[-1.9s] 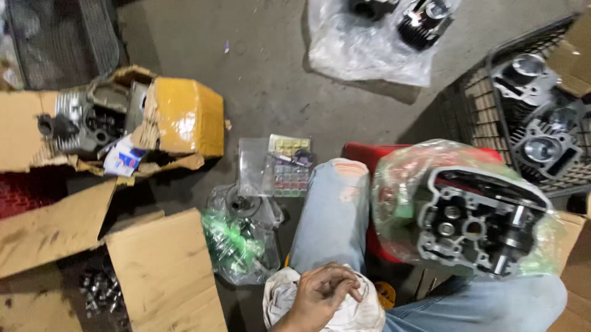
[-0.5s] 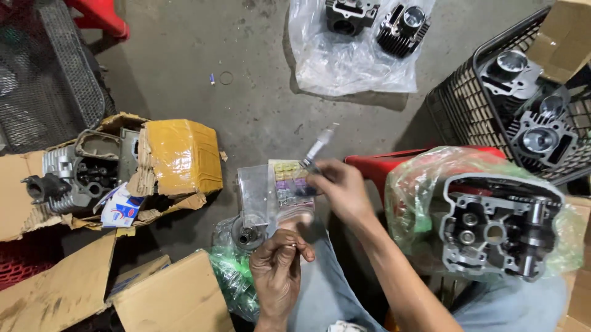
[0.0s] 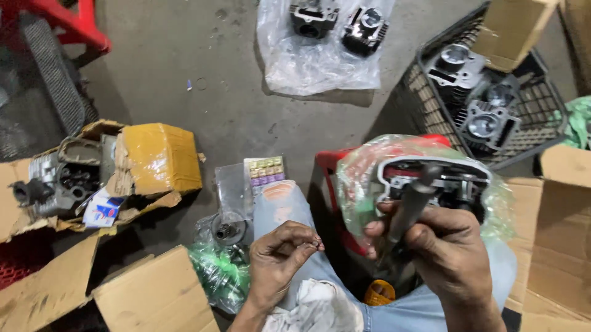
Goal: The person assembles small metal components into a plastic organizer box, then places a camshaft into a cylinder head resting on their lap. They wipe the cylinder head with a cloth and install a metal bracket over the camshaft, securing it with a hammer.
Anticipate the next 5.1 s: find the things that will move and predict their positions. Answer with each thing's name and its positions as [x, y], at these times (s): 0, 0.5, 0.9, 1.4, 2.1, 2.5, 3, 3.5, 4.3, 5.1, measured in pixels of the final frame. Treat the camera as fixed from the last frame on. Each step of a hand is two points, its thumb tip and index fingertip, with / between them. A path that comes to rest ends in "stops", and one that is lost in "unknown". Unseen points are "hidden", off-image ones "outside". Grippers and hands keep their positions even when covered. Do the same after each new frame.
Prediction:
metal micrometer with dark frame: [403, 224] [413, 254] [410, 252] [401, 245] [405, 243] [403, 243] [402, 247] [391, 237] [273, 200] [229, 177]
tiny metal valve shim: [319, 246] [346, 258] [366, 267] [392, 279] [398, 278] [395, 275] [395, 280] hidden hidden hidden
left hand: [315, 250]/[312, 238] [374, 281]/[377, 257] [382, 281]/[381, 268] [385, 285]/[385, 267] [398, 283]/[397, 283] [397, 282]/[397, 279] [396, 288]/[392, 283] [383, 282]/[377, 274] [238, 232]/[239, 224] [250, 244]/[251, 238]
right hand: [414, 230]/[392, 210] [466, 266]/[405, 226] [450, 258]/[405, 226] [432, 231]/[400, 208] [433, 225]/[399, 225] [445, 223]/[409, 210] [443, 223]/[402, 213] [407, 229]/[385, 221] [268, 195]/[266, 199] [231, 183]/[233, 180]

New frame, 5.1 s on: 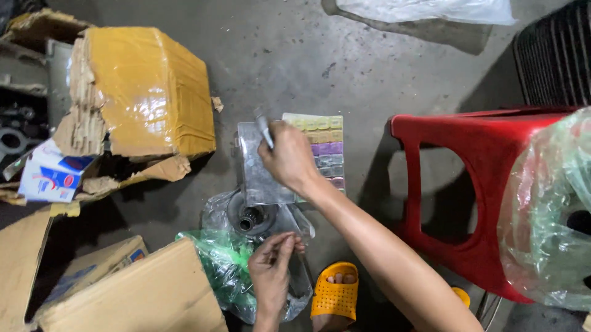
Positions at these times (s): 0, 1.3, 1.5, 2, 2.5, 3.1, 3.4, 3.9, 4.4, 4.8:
metal micrometer with dark frame: [264, 131] [335, 165] [335, 155] [348, 166] [337, 164] [330, 166] [333, 160] [334, 150] [329, 150] [339, 153]
left hand: [294, 242]/[295, 233] [310, 178]/[310, 176] [310, 168]/[313, 167] [317, 160]/[315, 159] [322, 151]/[324, 149] [319, 151]/[325, 148] [316, 154]/[324, 148] [315, 154]/[323, 148] stops
right hand: [272, 141]/[273, 136] [328, 174]/[336, 169] [323, 161]/[333, 161] [339, 174]/[345, 173] [333, 176]/[336, 166] [327, 177]/[327, 162] [323, 173]/[328, 165] [319, 157]/[327, 161] [321, 155]/[325, 155] [331, 161]/[336, 161]

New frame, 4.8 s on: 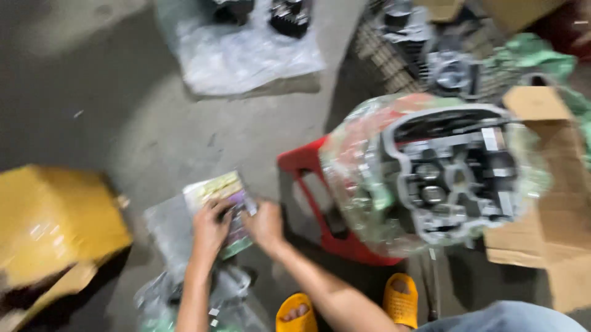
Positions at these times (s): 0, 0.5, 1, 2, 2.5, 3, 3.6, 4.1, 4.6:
metal micrometer with dark frame: [250, 206] [242, 213] [244, 206] [271, 236] [266, 239] [246, 266] [232, 279] [216, 327] [222, 313]
tiny metal valve shim: hidden hidden hidden hidden hidden hidden outside [245, 322] [260, 314]
left hand: [230, 215]/[234, 209] [230, 214]/[233, 208] [230, 214]/[233, 207] [205, 251]/[201, 243] [210, 319]/[206, 308] outside outside [253, 329]/[246, 314] [254, 324]/[247, 313]
right hand: [246, 216]/[252, 213] [238, 226]/[242, 219] [238, 214]/[244, 207] [248, 216]/[255, 223] [256, 221]/[250, 231] [241, 260]/[228, 249] [236, 279]/[211, 259] [227, 322]/[195, 301] [228, 317]/[201, 289]

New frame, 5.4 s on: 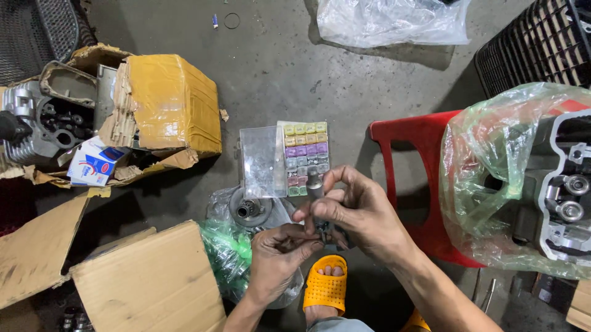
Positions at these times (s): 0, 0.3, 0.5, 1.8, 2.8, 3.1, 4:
left hand: [318, 249]/[314, 238] [319, 249]/[316, 237] [320, 249]/[317, 237] [310, 242]/[311, 231] [314, 246]/[312, 233] [317, 245]/[316, 227] [332, 246]/[334, 239]
right hand: [319, 203]/[315, 185] [332, 182]/[308, 177] [332, 179]/[306, 175] [323, 197]/[304, 195] [314, 202]/[309, 179] [320, 187]/[306, 190] [313, 211]/[316, 205]

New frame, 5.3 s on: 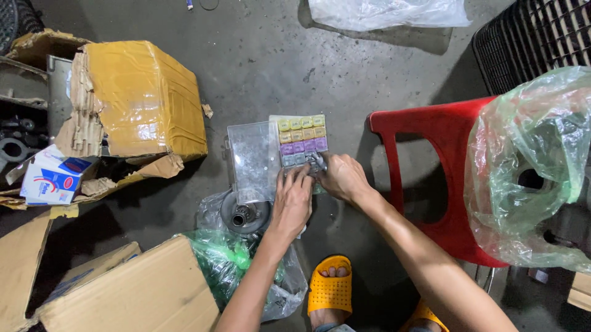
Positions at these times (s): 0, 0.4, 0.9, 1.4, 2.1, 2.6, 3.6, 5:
metal micrometer with dark frame: [319, 161] [322, 160] [325, 154] [348, 164] [341, 192] [342, 197] [335, 222] [332, 216]
tiny metal valve shim: hidden hidden hidden hidden hidden hidden [323, 234] [331, 245]
left hand: [306, 192]/[310, 184] [304, 192]/[307, 183] [303, 194]/[307, 183] [308, 179]/[308, 177] [318, 191]/[321, 186] [306, 203]/[308, 196] [317, 238]/[315, 222] [326, 245]/[320, 236]
right hand: [319, 173]/[324, 167] [317, 172]/[320, 169] [324, 164]/[328, 163] [337, 171]/[336, 175] [328, 198]/[330, 197] [332, 203]/[329, 197] [353, 218]/[311, 193] [339, 194]/[314, 191]

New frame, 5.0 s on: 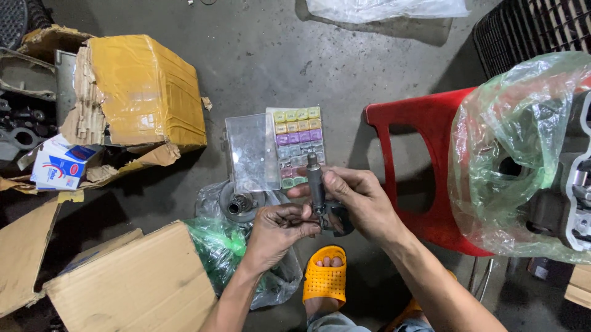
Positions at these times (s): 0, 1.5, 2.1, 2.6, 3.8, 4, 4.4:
metal micrometer with dark frame: [319, 196] [323, 190] [324, 194] [345, 182] [336, 157] [345, 167] [350, 200]
left hand: [318, 227]/[312, 219] [325, 226]/[325, 219] [327, 226]/[326, 221] [287, 186]/[294, 185] [288, 184]/[290, 179] [289, 187]/[291, 180] [294, 205]/[296, 204]
right hand: [326, 173]/[304, 173] [322, 173]/[327, 169] [314, 174]/[308, 177] [315, 189]/[319, 183] [325, 160]/[321, 159] [322, 171]/[323, 166] [310, 206]/[299, 194]

